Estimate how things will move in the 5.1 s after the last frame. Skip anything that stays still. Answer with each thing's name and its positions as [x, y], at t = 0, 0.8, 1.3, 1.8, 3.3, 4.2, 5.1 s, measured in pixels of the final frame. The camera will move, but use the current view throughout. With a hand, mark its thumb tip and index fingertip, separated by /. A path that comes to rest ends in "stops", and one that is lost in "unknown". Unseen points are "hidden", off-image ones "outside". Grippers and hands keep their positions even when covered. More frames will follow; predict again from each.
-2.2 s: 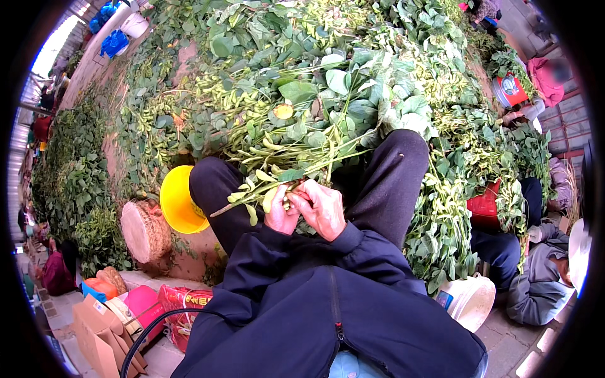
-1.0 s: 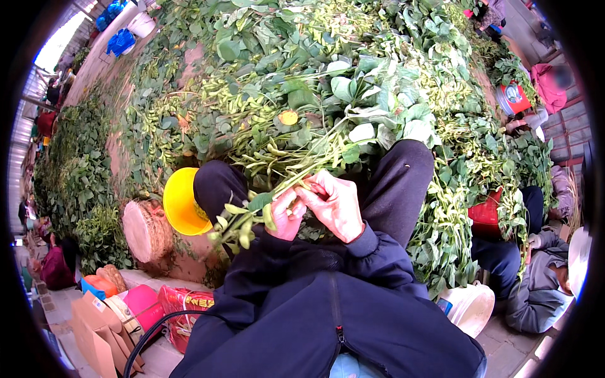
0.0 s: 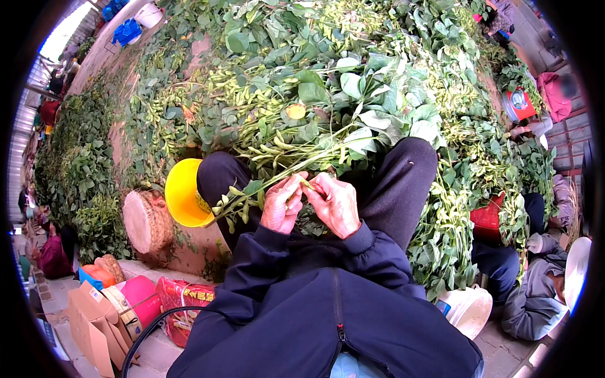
leafy soybean stalk with pods: [301, 163] [298, 165] [298, 167] [299, 168] [301, 170] [303, 174] [305, 182]
left hand: [292, 177]/[303, 174] [295, 179]/[301, 176] [294, 178]/[302, 177] [312, 185]/[315, 178] [306, 183]/[309, 179] [306, 186]/[310, 189] [302, 196]/[312, 186]
right hand: [309, 189]/[317, 190] [316, 197]/[307, 187] [319, 195]/[308, 189] [315, 193]/[306, 190] [317, 192]/[308, 188] [317, 196]/[307, 193] [319, 197]/[311, 196]

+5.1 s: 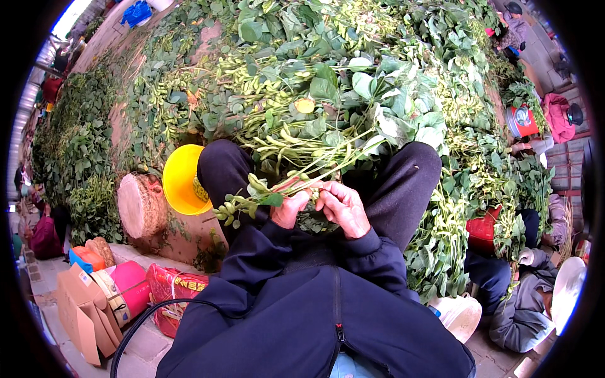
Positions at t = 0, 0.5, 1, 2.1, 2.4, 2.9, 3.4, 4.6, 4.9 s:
leafy soybean stalk with pods: [310, 177] [307, 167] [319, 149] [450, 234] [455, 242] stops
thin soybean sprig with pods: hidden hidden hidden hidden hidden [363, 121] [336, 118] [327, 152] [324, 155]
left hand: [306, 191]/[316, 182] [293, 188]/[304, 176] [258, 196]/[270, 189] [169, 183]/[166, 165] [218, 130]/[222, 116] [353, 145]/[340, 146] [333, 140]/[335, 143] [316, 152]/[318, 154] [318, 162]/[320, 164]
right hand: [323, 193]/[315, 192] [334, 184]/[327, 180] [324, 144]/[316, 148] [454, 239]/[449, 238] [460, 165]/[455, 160] [373, 151]/[370, 152] [354, 161]/[347, 159] [336, 176]/[329, 175] [333, 183]/[328, 177]

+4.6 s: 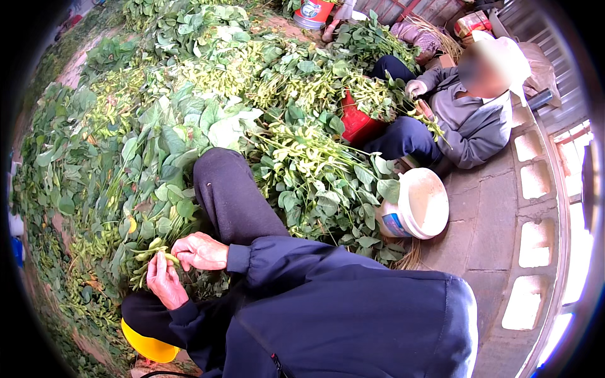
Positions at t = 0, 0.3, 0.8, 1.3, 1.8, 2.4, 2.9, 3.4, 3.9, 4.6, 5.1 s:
thin soybean sprig with pods: [161, 246] [160, 251] [161, 261] [158, 263] [155, 269] [156, 273] [153, 272] [155, 275] [152, 280] [155, 274] [157, 280]
left hand: [157, 253]/[160, 252] [163, 259]/[167, 258] [173, 262]/[172, 258] [167, 270]/[169, 261] [186, 274]/[185, 271] [172, 268]/[172, 258] [167, 269]/[166, 266] [167, 274]/[170, 270] [173, 276]/[170, 272] [164, 280]/[166, 272] [162, 278]/[164, 268]
right hand: [180, 254]/[179, 258] [184, 260]/[178, 261] [184, 256]/[181, 259] [179, 279]/[187, 272] [175, 266]/[170, 261] [170, 265]/[178, 265] [178, 271]/[171, 269] [178, 271]/[170, 272] [175, 273]/[172, 278] [171, 271]/[172, 269] [170, 278]/[173, 283]

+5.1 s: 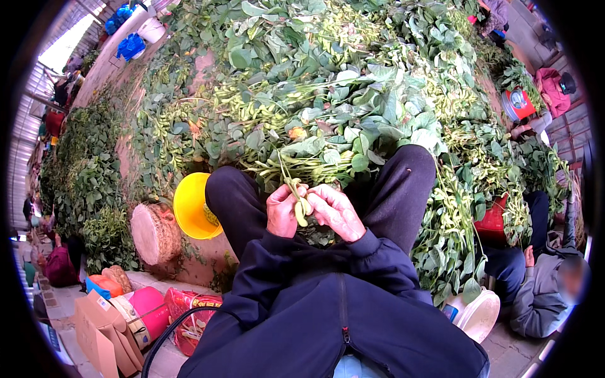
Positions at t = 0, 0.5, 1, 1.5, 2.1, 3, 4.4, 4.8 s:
left hand: [296, 188]/[304, 183] [298, 188]/[300, 183] [296, 192]/[302, 192] [305, 195]/[307, 192] [297, 196]/[312, 191] [302, 200]/[307, 193] [294, 196]/[300, 193] [301, 197]/[305, 192]
right hand: [312, 197]/[307, 201] [314, 202]/[303, 196] [319, 207]/[307, 202] [318, 202]/[310, 201] [309, 207]/[315, 203] [317, 191]/[322, 192] [317, 201]/[307, 201] [313, 199]/[307, 200]

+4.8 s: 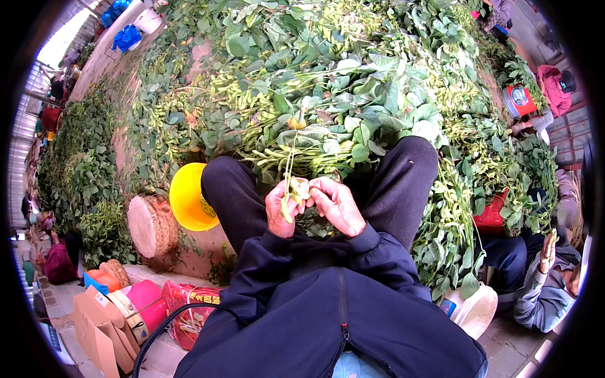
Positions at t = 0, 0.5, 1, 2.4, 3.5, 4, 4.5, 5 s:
thin soybean sprig with pods: [289, 174] [292, 173] [291, 172] [287, 175] [291, 175] [297, 177] [301, 178] [463, 170]
left hand: [300, 188]/[304, 183] [291, 191]/[305, 179] [289, 185]/[288, 168] [291, 184]/[294, 186] [292, 187]/[300, 181] [296, 190]/[305, 184] [294, 188]/[309, 182] [298, 192]/[304, 187]
right hand: [312, 190]/[306, 191] [306, 196]/[312, 192] [304, 196]/[310, 196] [308, 196]/[299, 192] [311, 195]/[306, 194] [309, 198]/[311, 196] [313, 194]/[318, 194] [491, 180]/[488, 170]

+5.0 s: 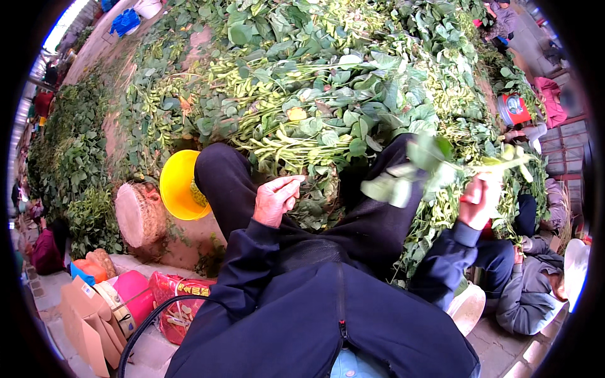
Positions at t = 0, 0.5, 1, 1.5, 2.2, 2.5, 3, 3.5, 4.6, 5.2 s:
bushy soybean stalk with many pods: hidden hidden hidden [337, 143] [364, 98] [321, 108] [334, 109] [336, 111] [321, 120] [321, 120]
left hand: [295, 183]/[301, 177] [167, 175]/[168, 167] [173, 184]/[167, 172] [260, 162]/[262, 140] [298, 158]/[298, 158] [278, 161]/[277, 156] [288, 168]/[295, 164] [306, 170]/[306, 163] [194, 227]/[196, 224] [244, 267]/[248, 269]
right hand: [486, 181]/[483, 171] [414, 270]/[414, 276] [386, 173]/[388, 169] [338, 151]/[342, 148] [372, 130]/[368, 111] [324, 170]/[323, 168] [309, 157]/[311, 160] [318, 159]/[329, 153] [397, 235]/[396, 232] [391, 295]/[393, 292]

